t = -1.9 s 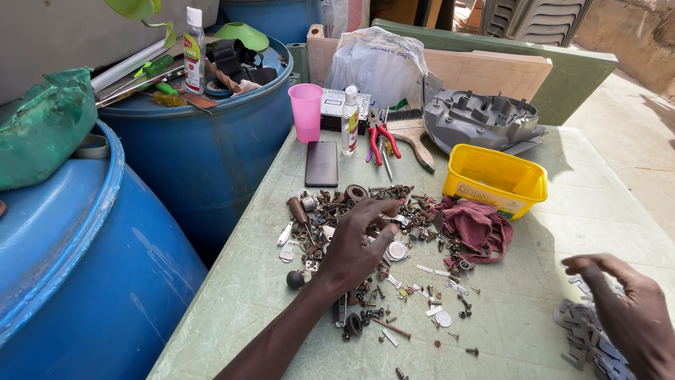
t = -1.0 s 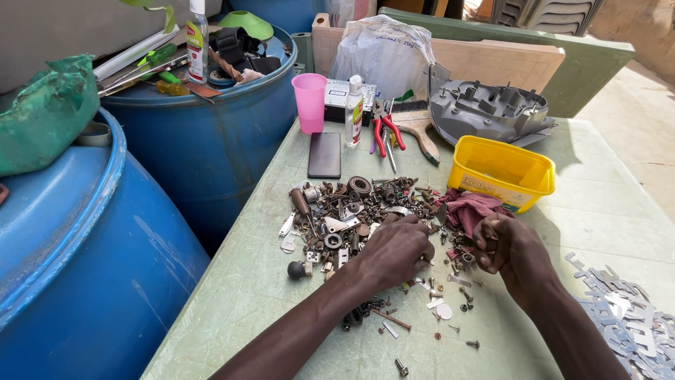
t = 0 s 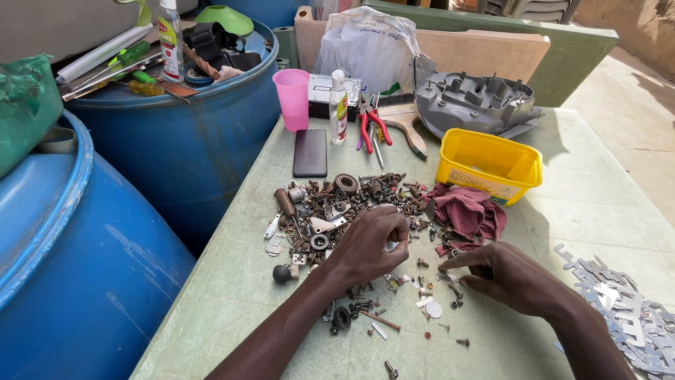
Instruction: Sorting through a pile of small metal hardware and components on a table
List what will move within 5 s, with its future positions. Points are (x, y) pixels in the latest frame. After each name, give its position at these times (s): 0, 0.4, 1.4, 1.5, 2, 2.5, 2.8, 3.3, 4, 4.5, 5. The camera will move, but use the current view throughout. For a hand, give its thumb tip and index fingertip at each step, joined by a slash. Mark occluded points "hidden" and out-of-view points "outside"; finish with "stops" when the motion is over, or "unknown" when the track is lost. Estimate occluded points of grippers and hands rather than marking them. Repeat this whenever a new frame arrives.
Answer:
left hand: (399, 244)/(398, 246) (402, 245)/(400, 246) (403, 245)/(402, 247) (404, 245)/(403, 246) (405, 245)/(403, 247) (408, 246)/(406, 248) (411, 241)/(409, 242) (426, 247)/(432, 240) (391, 237)/(397, 241) (396, 262)/(402, 266) (422, 311)/(442, 304)
right hand: (459, 275)/(437, 267) (449, 273)/(450, 277) (449, 275)/(451, 279) (449, 276)/(454, 280) (460, 281)/(441, 274) (461, 267)/(464, 281) (500, 218)/(500, 242) (443, 231)/(448, 245) (415, 269)/(416, 259) (416, 273)/(420, 271) (496, 228)/(488, 224)

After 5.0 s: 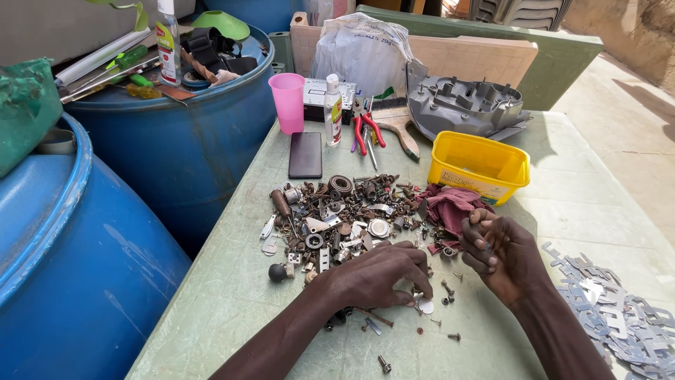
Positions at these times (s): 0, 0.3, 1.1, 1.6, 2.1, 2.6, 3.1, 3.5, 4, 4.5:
left hand: (413, 307)/(432, 300) (410, 303)/(410, 283) (390, 255)/(387, 252) (404, 250)/(401, 248) (408, 239)/(411, 216) (434, 245)/(446, 209) (381, 255)/(395, 237) (344, 211)/(355, 193) (359, 242)/(372, 230) (356, 256)/(360, 260)
right hand: (483, 226)/(475, 222) (428, 252)/(437, 271) (421, 292)/(411, 289) (410, 292)/(424, 294) (455, 234)/(459, 227) (451, 225)/(453, 245) (586, 255)/(573, 279) (378, 331)/(382, 331) (401, 285)/(404, 294) (383, 239)/(373, 235)

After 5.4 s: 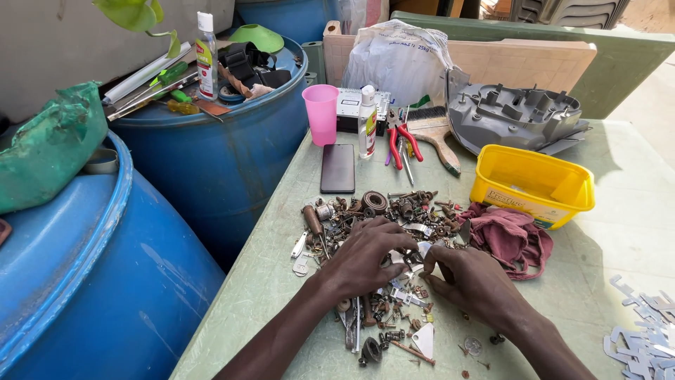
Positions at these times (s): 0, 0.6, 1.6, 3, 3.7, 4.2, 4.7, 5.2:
left hand: (408, 271)/(416, 248) (383, 220)/(389, 219) (392, 235)/(391, 238) (409, 248)/(407, 254) (414, 250)/(413, 254) (421, 245)/(424, 247) (406, 219)/(425, 208) (427, 249)/(433, 234)
right hand: (430, 282)/(430, 274) (421, 260)/(414, 254) (430, 261)/(418, 250) (434, 264)/(419, 254) (429, 262)/(432, 257) (441, 232)/(440, 238) (438, 242)/(422, 254) (551, 207)/(524, 219)

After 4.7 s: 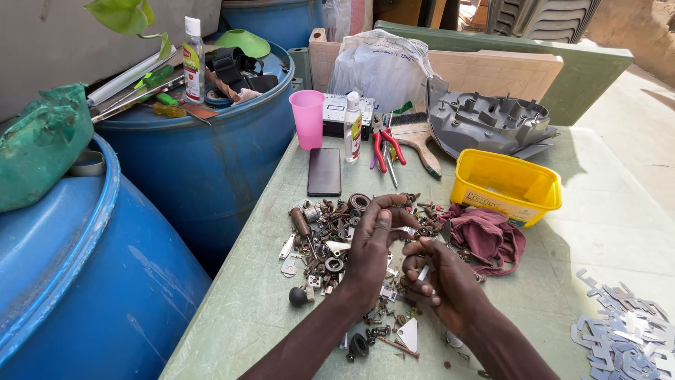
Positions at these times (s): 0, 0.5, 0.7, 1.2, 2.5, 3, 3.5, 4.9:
left hand: (391, 215)/(409, 205) (411, 244)/(416, 231) (412, 264)/(413, 254) (409, 250)/(409, 252) (392, 230)/(396, 224) (392, 231)/(396, 226) (390, 229)/(394, 224) (415, 260)/(424, 246)
right hand: (421, 238)/(406, 250) (523, 203)/(499, 215) (604, 239)/(589, 262) (536, 271)/(529, 268) (458, 267)/(455, 259) (450, 269)/(454, 264) (448, 268)/(451, 260) (446, 231)/(443, 236)

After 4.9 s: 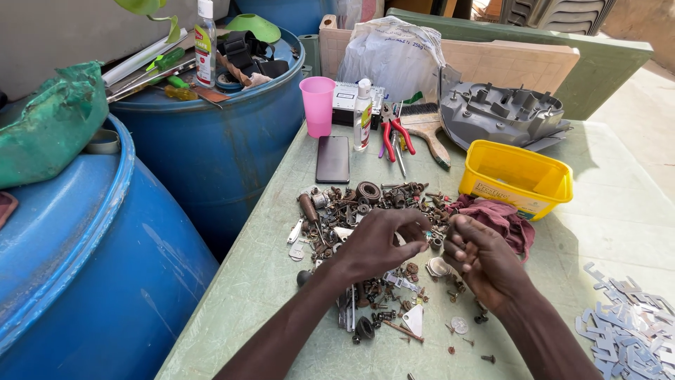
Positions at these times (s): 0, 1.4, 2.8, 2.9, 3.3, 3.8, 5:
left hand: (422, 248)/(431, 234) (425, 239)/(428, 214) (427, 236)/(426, 234) (432, 234)/(431, 231) (423, 241)/(430, 232) (402, 275)/(407, 275) (408, 273)/(410, 273)
right hand: (453, 220)/(449, 226) (428, 232)/(425, 238) (426, 230)/(420, 239) (426, 231)/(420, 241) (434, 226)/(431, 243) (436, 281)/(432, 286) (434, 279)/(431, 278)

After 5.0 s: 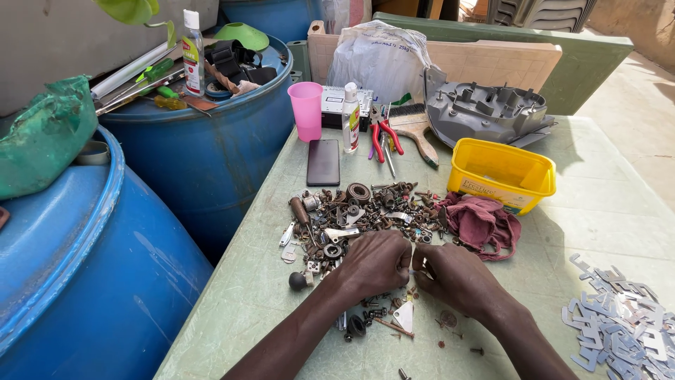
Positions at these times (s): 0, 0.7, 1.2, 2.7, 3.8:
left hand: (399, 270)/(400, 270) (396, 284)/(402, 284) (394, 262)/(390, 265) (385, 262)/(389, 260) (429, 203)/(435, 202)
right hand: (424, 275)/(421, 275) (453, 226)/(452, 232) (428, 232)/(425, 247) (402, 270)/(413, 269) (438, 211)/(439, 210)

